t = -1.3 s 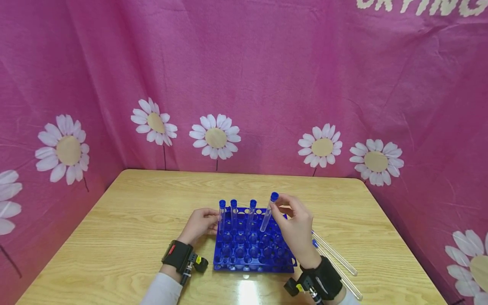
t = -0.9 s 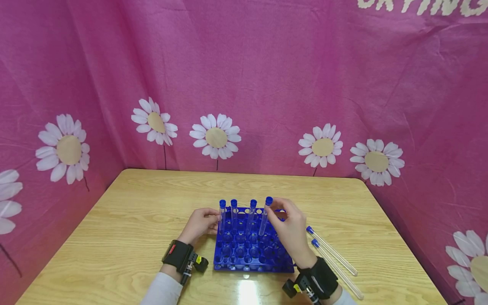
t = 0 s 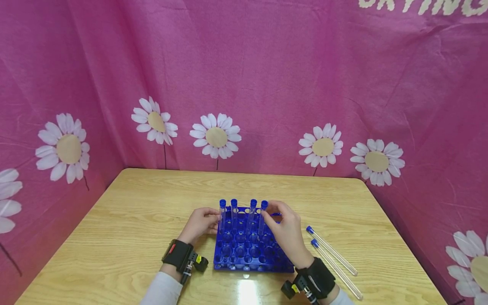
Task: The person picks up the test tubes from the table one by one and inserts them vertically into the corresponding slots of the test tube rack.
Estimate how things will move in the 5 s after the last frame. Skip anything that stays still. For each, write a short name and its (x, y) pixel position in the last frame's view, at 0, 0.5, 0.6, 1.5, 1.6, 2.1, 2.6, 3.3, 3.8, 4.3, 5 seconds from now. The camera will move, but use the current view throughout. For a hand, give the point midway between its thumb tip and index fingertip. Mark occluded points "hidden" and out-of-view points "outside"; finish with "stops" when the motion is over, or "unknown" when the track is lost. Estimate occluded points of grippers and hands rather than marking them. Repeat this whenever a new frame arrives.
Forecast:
clear test tube with blue cap: (337, 269) (337, 269) (337, 269) (337, 269) (337, 269) (334, 266) (330, 268) (332, 262) (326, 244) (316, 221) (296, 212)
right hand: (266, 206) (269, 204) (273, 203) (316, 235) (316, 238) (317, 243) (317, 244) (317, 236) (318, 217) (316, 202) (301, 194)

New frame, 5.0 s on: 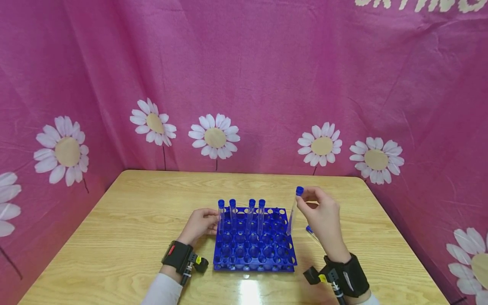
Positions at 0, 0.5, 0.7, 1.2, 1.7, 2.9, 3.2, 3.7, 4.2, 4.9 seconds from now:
clear test tube with blue cap: (294, 211) (280, 212) (279, 214) (276, 218) stops
right hand: (300, 194) (288, 196) (286, 197) (281, 204) (280, 206) (301, 202) (307, 215) (313, 227) (312, 229) (311, 215)

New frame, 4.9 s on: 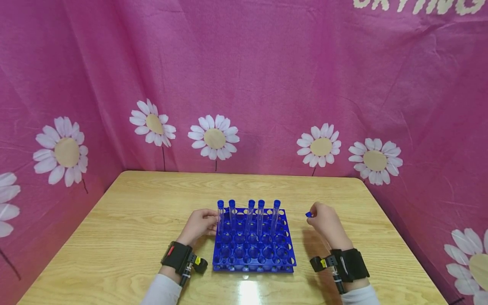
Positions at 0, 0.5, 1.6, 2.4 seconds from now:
clear test tube with blue cap: (320, 239) (319, 232) (294, 215) (290, 222)
right hand: (310, 215) (311, 200) (299, 196) (293, 205)

